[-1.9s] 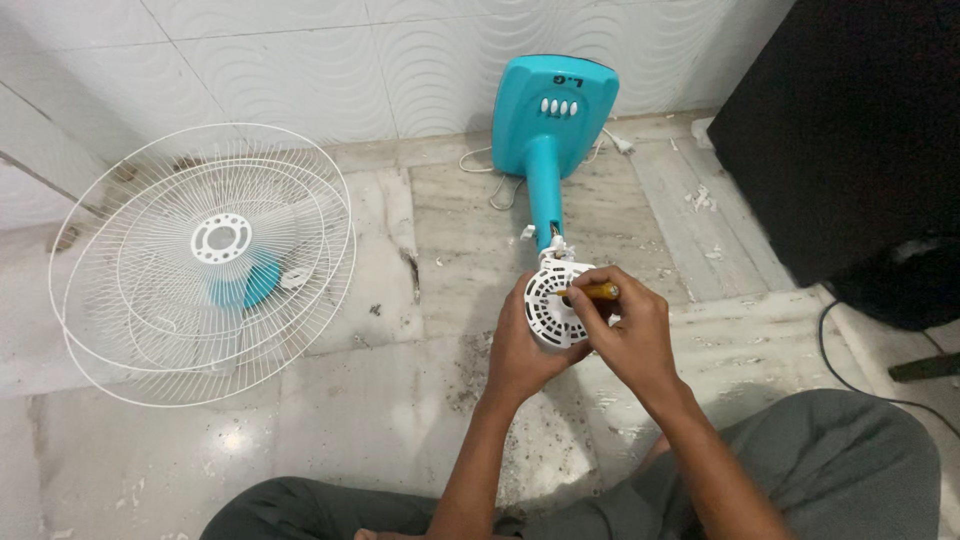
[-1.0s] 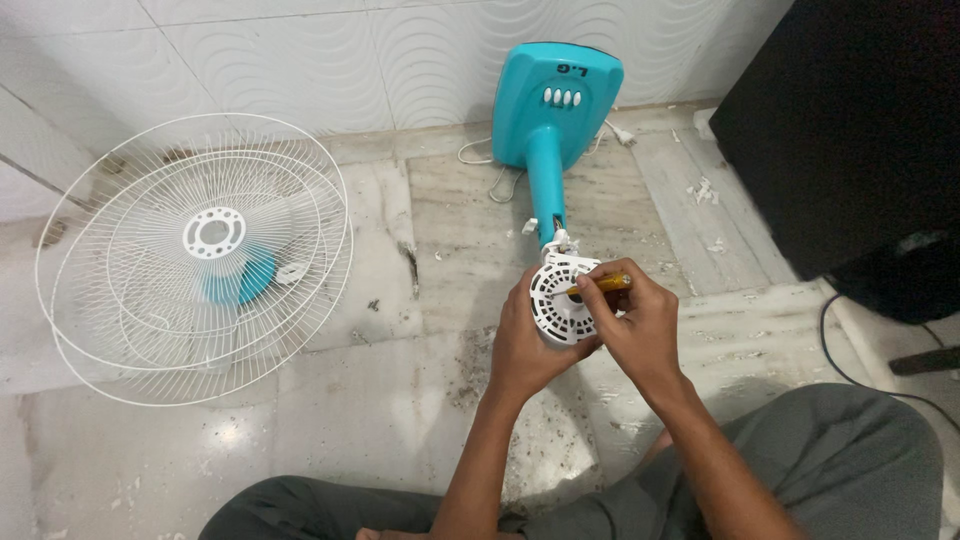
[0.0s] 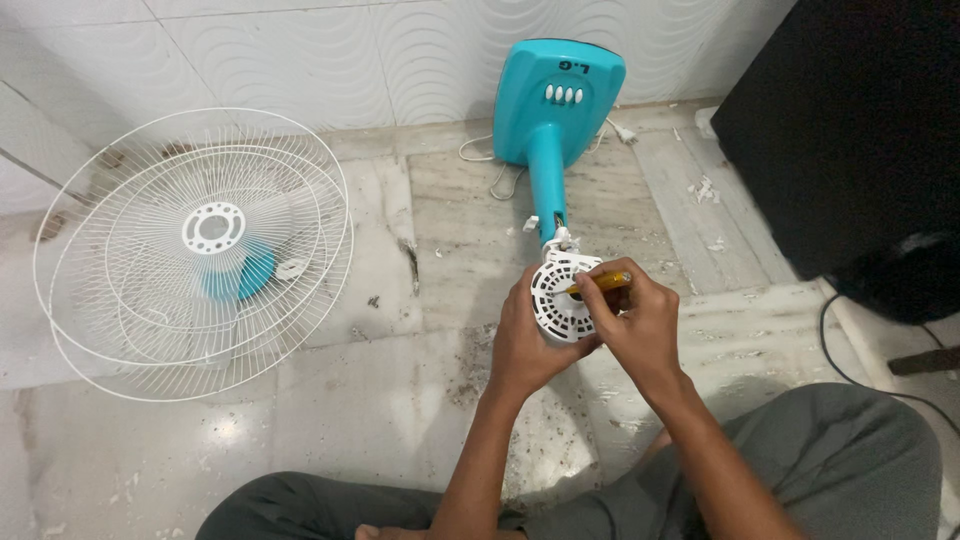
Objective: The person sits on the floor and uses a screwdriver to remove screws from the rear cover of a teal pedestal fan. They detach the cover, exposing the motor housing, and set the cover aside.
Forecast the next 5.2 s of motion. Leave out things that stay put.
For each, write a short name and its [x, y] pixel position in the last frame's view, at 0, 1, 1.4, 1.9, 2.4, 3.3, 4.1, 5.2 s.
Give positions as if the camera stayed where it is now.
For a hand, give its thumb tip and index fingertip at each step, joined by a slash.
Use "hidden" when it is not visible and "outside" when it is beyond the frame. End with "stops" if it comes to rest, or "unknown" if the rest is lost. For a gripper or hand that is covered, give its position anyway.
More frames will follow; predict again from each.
right hand: [580, 277]/[587, 274] [576, 281]/[585, 270] [573, 284]/[579, 277] [572, 282]/[586, 271] [570, 276]/[577, 274] [561, 286]/[565, 262] [578, 279]/[582, 273] [569, 280]/[583, 277]

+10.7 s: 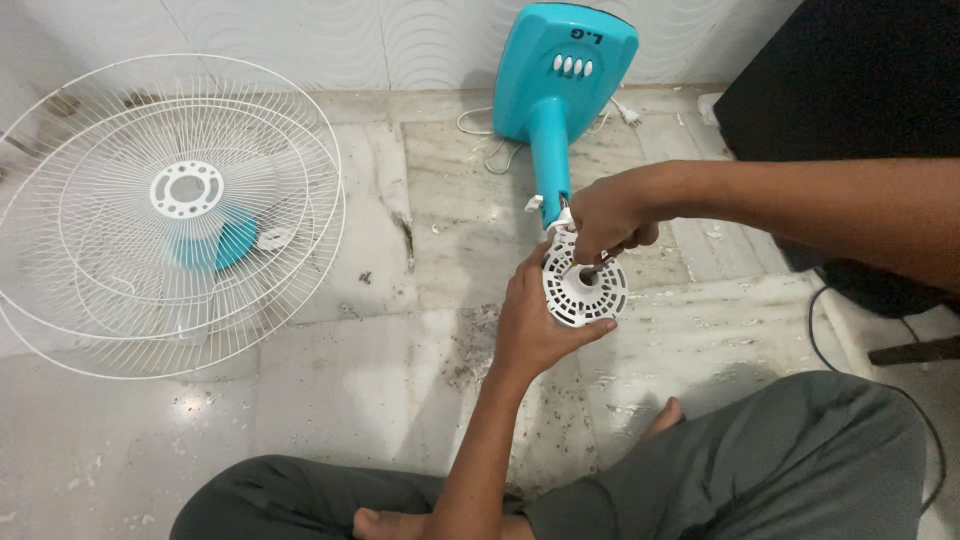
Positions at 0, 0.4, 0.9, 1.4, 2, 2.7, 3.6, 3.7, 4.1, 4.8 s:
right hand: [596, 266]/[613, 246] [570, 271]/[585, 268] [591, 264]/[600, 262] [579, 274]/[588, 262] [580, 269]/[589, 258] [593, 279]/[595, 268] [600, 280]/[604, 266] [603, 283]/[608, 263] [583, 274]/[588, 260] [596, 270]/[610, 257]

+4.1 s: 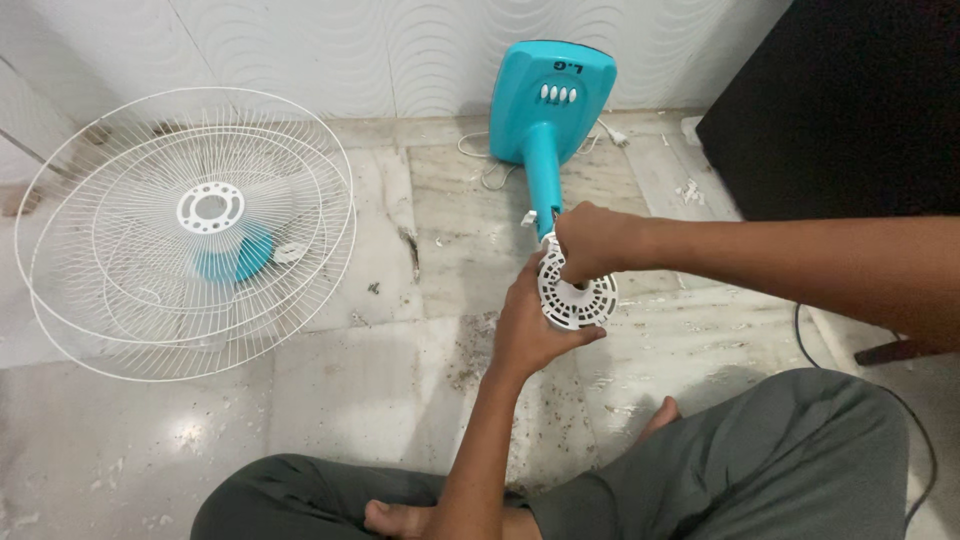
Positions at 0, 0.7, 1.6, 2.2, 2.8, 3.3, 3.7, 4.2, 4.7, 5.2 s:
right hand: [576, 277]/[581, 265] [588, 273]/[600, 260] [581, 282]/[577, 276] [590, 279]/[580, 262] [577, 274]/[581, 261] [585, 265]/[591, 251] [583, 279]/[590, 272] [582, 277]/[579, 269] [589, 271]/[594, 265] [581, 277]/[581, 263]

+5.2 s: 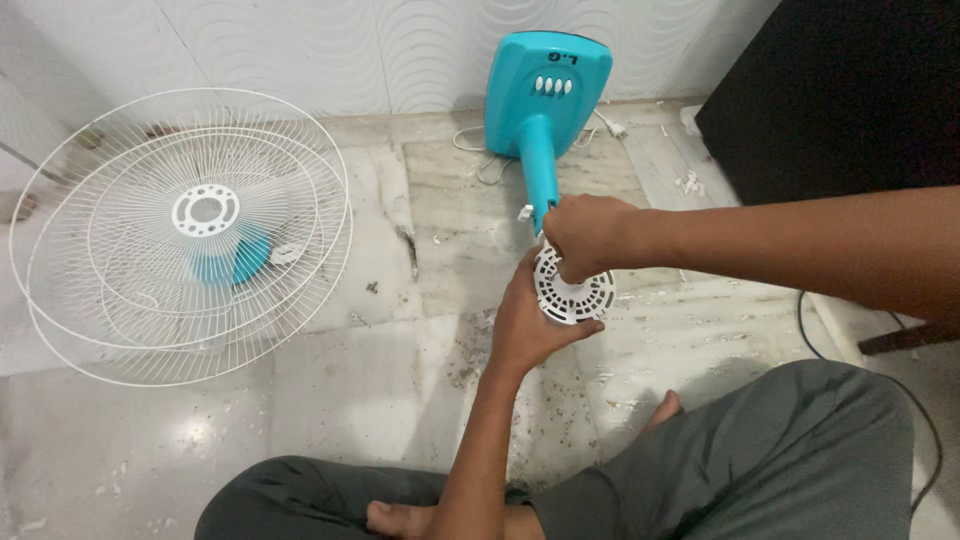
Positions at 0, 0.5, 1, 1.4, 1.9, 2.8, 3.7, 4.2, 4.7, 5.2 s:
left hand: [604, 330]/[543, 244] [601, 331]/[538, 245] [600, 326]/[544, 242] [605, 334]/[548, 249] [601, 330]/[543, 246] [603, 329]/[550, 248] [603, 333]/[545, 245] [604, 333]/[544, 248] [603, 333]/[547, 245] [607, 333]/[557, 262]

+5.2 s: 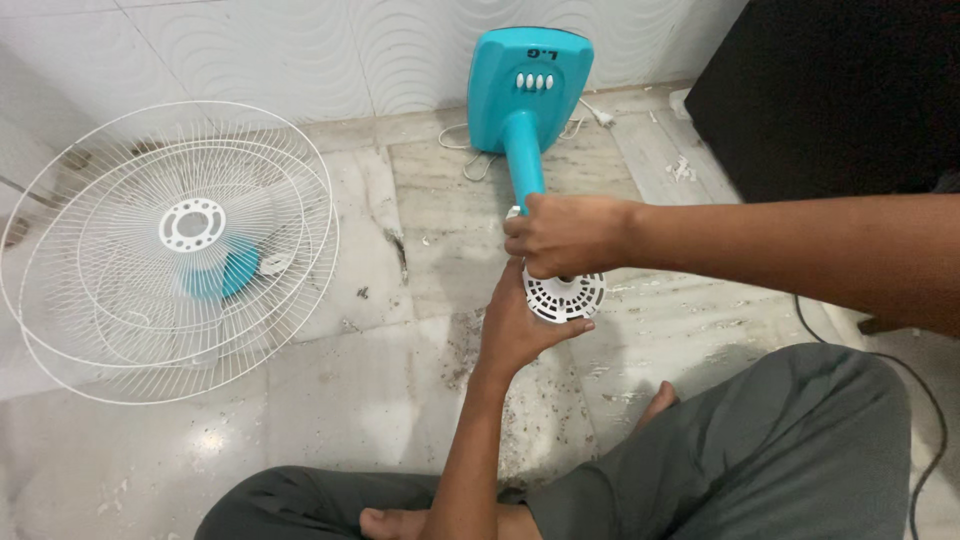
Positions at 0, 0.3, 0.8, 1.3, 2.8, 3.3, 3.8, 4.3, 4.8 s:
teal pedestal fan with white motor cover: [525, 171] [525, 173] [527, 173] [526, 176] [540, 170] [542, 173] stops
left hand: [594, 327]/[542, 258] [593, 329]/[535, 241] [594, 331]/[535, 242] [593, 331]/[531, 243] [532, 282]/[530, 249] [533, 280]/[531, 253] [531, 279]/[529, 253] [535, 279]/[532, 254] [539, 277]/[532, 258]
right hand: [560, 263]/[564, 257] [570, 270]/[569, 254] [571, 267]/[550, 256] [562, 264]/[571, 240] [582, 322]/[571, 301] [582, 322]/[569, 304] [580, 322]/[567, 306] [579, 315]/[572, 301] [579, 315]/[574, 303]

